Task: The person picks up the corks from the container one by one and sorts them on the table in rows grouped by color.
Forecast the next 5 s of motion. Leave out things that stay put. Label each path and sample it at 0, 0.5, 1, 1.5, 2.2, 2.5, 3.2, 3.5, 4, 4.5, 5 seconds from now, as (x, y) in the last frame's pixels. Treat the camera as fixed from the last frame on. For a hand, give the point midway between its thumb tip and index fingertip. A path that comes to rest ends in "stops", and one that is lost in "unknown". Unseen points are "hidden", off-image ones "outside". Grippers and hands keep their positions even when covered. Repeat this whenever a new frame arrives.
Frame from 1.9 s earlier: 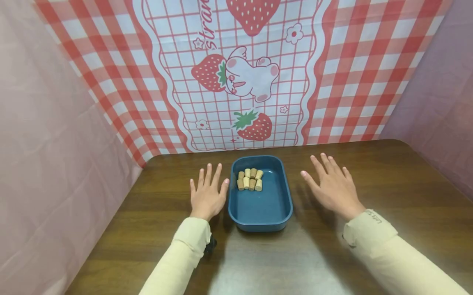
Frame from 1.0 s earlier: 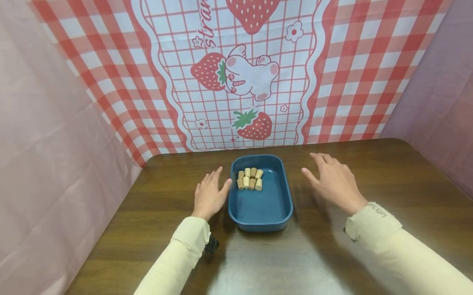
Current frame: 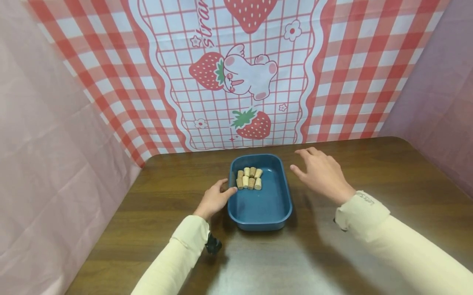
left hand: (236, 183) (237, 189) (239, 191) stops
right hand: (299, 160) (289, 160) (279, 164) (274, 164) (263, 169) (263, 171) (262, 175) (263, 177) (263, 178) (263, 181) (264, 188)

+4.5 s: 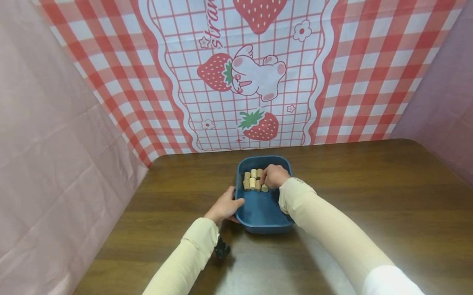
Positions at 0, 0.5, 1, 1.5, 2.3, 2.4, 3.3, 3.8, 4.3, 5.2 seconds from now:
pale cork: (265, 188) (265, 190) (264, 191) (263, 188) (261, 177) (262, 174) (280, 166) (297, 162) (305, 168) (305, 175)
right hand: (270, 183) (272, 190) (271, 191) (270, 189) (269, 180) (269, 179) (286, 167) (302, 164) (312, 169) (310, 176)

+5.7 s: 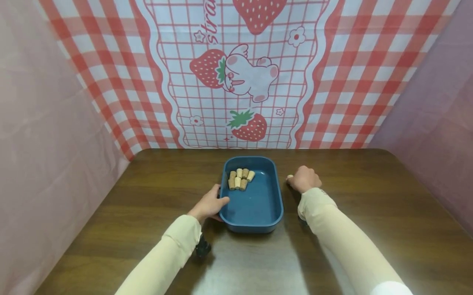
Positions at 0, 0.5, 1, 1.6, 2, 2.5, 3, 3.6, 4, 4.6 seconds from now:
right hand: (297, 179) (298, 179) (296, 179) (297, 179) (296, 172) (289, 161) (280, 158) (267, 159) (258, 163) (251, 169)

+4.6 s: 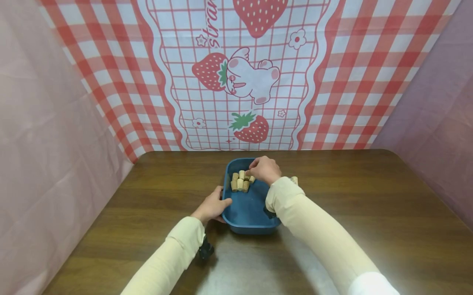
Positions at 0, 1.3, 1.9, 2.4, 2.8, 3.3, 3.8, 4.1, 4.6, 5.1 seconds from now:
pale cork: (240, 184) (240, 184) (240, 184) (239, 183) (238, 179) (241, 174) (246, 169) (250, 166) (261, 163) (273, 163)
right hand: (253, 171) (244, 183) (244, 184) (244, 181) (243, 178) (245, 174) (250, 169) (254, 165) (264, 164) (277, 163)

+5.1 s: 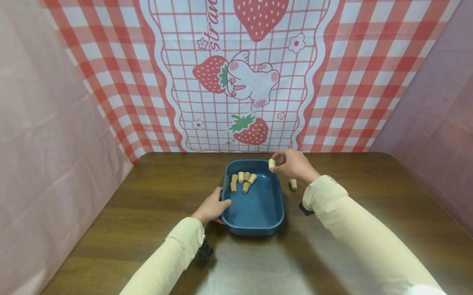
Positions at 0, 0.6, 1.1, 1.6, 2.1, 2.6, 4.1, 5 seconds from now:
pale cork: (272, 165) (291, 168) (304, 175) (310, 183) (307, 184) stops
right hand: (276, 164) (294, 168) (309, 174) (314, 182) (311, 184) (311, 183) (299, 169) (272, 165)

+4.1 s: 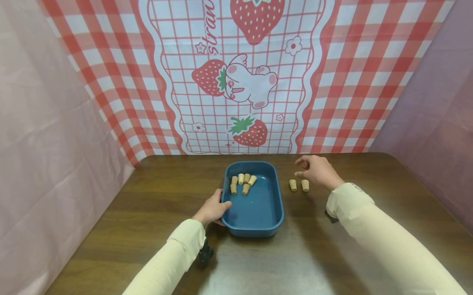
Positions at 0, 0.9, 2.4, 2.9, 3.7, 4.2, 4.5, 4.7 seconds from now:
brown cork: (246, 189) (246, 189) (246, 189) (246, 189) (244, 191) (236, 200) stops
right hand: (299, 170) (271, 166) (256, 171) (257, 175) (256, 183) (256, 183) (254, 176) (254, 173)

